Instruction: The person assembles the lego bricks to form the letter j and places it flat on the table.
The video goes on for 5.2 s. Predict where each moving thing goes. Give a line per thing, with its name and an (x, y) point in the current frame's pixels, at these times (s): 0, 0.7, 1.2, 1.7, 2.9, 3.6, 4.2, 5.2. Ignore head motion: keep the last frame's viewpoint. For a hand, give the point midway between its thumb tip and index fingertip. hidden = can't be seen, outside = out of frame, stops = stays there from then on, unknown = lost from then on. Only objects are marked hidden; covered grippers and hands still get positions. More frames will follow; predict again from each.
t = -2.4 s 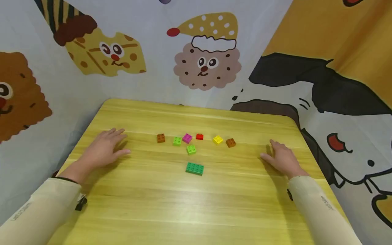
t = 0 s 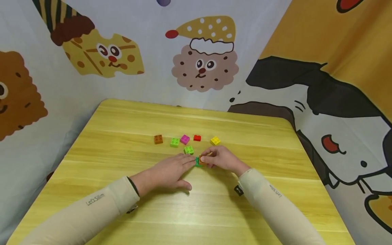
yellow square lego brick: (215, 141) (215, 141) (215, 141) (215, 141) (215, 141) (215, 140) (205, 145) (201, 152)
left hand: (195, 175) (189, 149) (190, 156) stops
right hand: (202, 159) (203, 158) (205, 157) (204, 157) (202, 153) (217, 142) (207, 147) (202, 149)

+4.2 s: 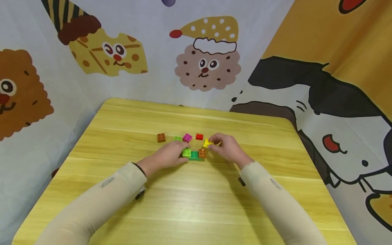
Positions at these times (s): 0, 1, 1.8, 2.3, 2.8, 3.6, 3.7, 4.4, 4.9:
yellow square lego brick: (208, 144) (203, 150) (201, 150) (202, 150) (202, 151) (202, 151) (202, 151) (201, 155) (201, 155)
magenta square lego brick: (187, 137) (187, 137) (187, 137) (187, 137) (187, 137) (215, 143) (211, 142) (203, 148) (201, 148)
right hand: (210, 145) (204, 147) (202, 149) (203, 139) (191, 135) (215, 145) (212, 144) (203, 142) (201, 146)

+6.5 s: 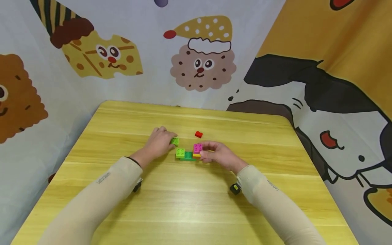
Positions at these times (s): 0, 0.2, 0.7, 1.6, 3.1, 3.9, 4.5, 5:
lime green square lego brick: (175, 142) (174, 141) (190, 140) (195, 145) (196, 145) (195, 149) (193, 149) (192, 141)
brown square lego brick: (158, 139) (158, 139) (158, 139) (158, 139) (167, 133) (195, 142) (194, 142) (194, 136)
left hand: (177, 142) (175, 142) (191, 141) (198, 146) (171, 134) (198, 144) (189, 144) (179, 157)
right hand: (200, 150) (199, 150) (201, 142) (198, 142) (200, 142) (197, 140) (196, 139) (193, 136)

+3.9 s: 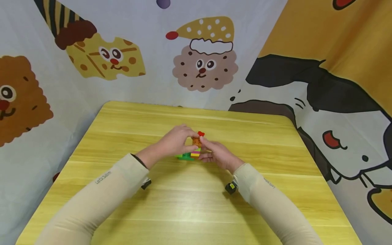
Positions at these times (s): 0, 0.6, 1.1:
lime green square lego brick: (197, 148) (195, 149) (194, 141)
left hand: (200, 144) (191, 144) (181, 157)

